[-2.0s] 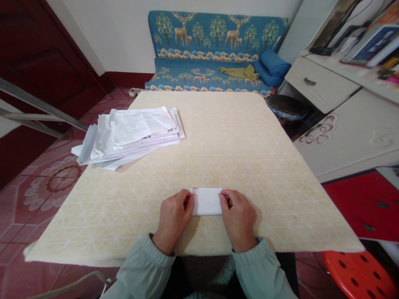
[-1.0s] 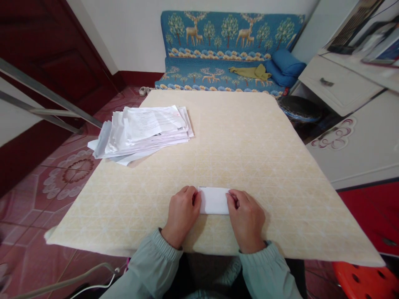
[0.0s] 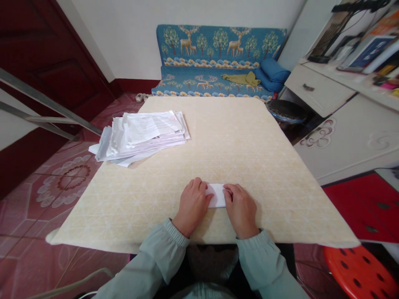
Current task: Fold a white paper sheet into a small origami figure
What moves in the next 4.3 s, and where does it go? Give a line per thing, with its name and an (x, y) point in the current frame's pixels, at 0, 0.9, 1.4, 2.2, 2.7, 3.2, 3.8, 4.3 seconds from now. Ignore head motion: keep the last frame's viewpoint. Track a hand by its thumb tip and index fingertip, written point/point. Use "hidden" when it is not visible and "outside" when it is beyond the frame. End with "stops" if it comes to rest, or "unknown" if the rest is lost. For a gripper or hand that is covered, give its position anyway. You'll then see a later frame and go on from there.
left hand: (209, 194)/(208, 189) (209, 196)/(211, 185) (210, 197)/(218, 188) (210, 198)/(218, 187) (211, 200)/(218, 187) (208, 205)/(216, 191) (205, 221)/(210, 199) (205, 220)/(211, 200)
right hand: (228, 190)/(224, 187) (235, 194)/(232, 188) (232, 195)/(227, 190) (232, 198)/(225, 190) (209, 212)/(214, 189) (206, 213)/(214, 190) (175, 247)/(196, 197) (213, 229)/(228, 196)

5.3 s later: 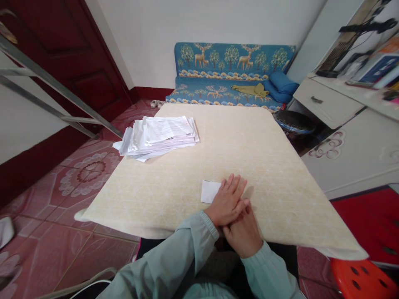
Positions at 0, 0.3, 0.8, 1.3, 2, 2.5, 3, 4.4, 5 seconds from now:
folded white paper sheet: (214, 193) (210, 191) (216, 193) (214, 193) (216, 190) (216, 190) (217, 192) (221, 199) (222, 204)
left hand: (250, 203)/(250, 182) (244, 205)/(240, 181) (209, 210)/(211, 188) (204, 210)/(209, 190) (219, 224)/(222, 199) (209, 216)/(214, 195) (212, 201)/(206, 175) (220, 222)/(226, 209) (206, 193)/(203, 178)
right hand: (223, 217)/(221, 202) (225, 216)/(223, 196) (221, 214)/(226, 192) (204, 207)/(215, 183) (206, 219)/(220, 191) (202, 220)/(214, 191) (234, 197)/(237, 186) (225, 211)/(218, 191) (229, 196)/(229, 178)

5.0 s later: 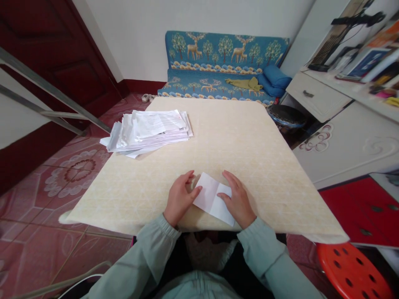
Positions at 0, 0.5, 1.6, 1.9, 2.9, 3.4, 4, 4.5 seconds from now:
folded white paper sheet: (215, 199) (207, 193) (207, 195) stops
left hand: (199, 188)/(197, 173) (194, 185)/(192, 180) (198, 185)/(194, 182) (196, 187)/(203, 184) (194, 186)/(197, 183) (194, 184)/(195, 180) (194, 186)/(199, 183) (199, 192)/(204, 192)
right hand: (222, 190)/(222, 172) (217, 199)/(214, 196) (210, 181)/(212, 182) stops

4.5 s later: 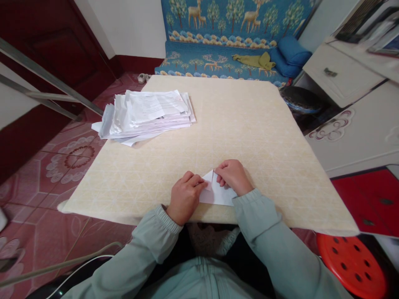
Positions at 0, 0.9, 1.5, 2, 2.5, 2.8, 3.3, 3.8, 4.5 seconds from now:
left hand: (203, 185)/(209, 184) (207, 190)/(209, 186) (205, 190)/(208, 186) (203, 189)/(207, 187) (207, 188)/(209, 185) (207, 191)/(213, 180) (209, 199)/(214, 184) stops
right hand: (214, 172)/(217, 174) (215, 172)/(217, 175) (215, 172)/(217, 173) (215, 172)/(217, 174) (221, 168)/(221, 169) (226, 177)/(233, 170) (226, 177)/(226, 174) (226, 187)/(218, 184) (221, 192)/(211, 189)

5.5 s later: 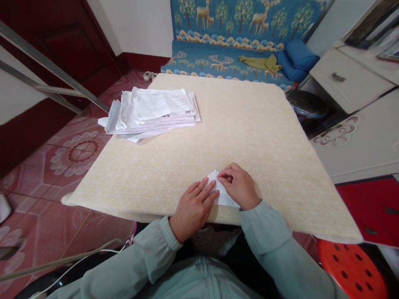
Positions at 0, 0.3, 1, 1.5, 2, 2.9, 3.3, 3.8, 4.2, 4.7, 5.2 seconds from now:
left hand: (212, 204)/(220, 192) (211, 204)/(219, 192) (211, 205)/(220, 194) (212, 206)/(221, 192) (211, 205)/(220, 194) (205, 193)/(213, 190) (207, 190)/(212, 185) (207, 191)/(214, 188) (206, 191)/(213, 189) stops
right hand: (221, 178)/(219, 179) (218, 174)/(219, 171) (213, 169)/(220, 168) (209, 183)/(215, 165) (228, 208)/(238, 182) (223, 193)/(216, 191) (222, 192)/(216, 187) (224, 185)/(215, 181) (223, 182)/(214, 179) stops

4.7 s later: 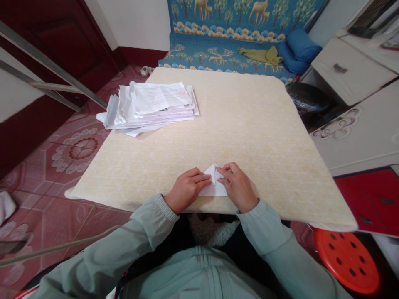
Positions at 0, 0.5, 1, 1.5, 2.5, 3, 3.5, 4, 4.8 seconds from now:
left hand: (207, 183)/(214, 182) (208, 185)/(213, 183) (211, 191)/(217, 183) (212, 193)/(218, 183) (210, 198)/(218, 184) (210, 200)/(218, 186) (210, 200)/(215, 188) (209, 194)/(214, 189) (207, 186)/(210, 185)
right hand: (221, 177)/(213, 169) (221, 177)/(213, 170) (221, 177)/(214, 169) (219, 179)/(211, 170) (217, 176)/(212, 164) (226, 175)/(228, 172) (224, 195)/(221, 183) (225, 195)/(224, 188) (227, 184)/(224, 186)

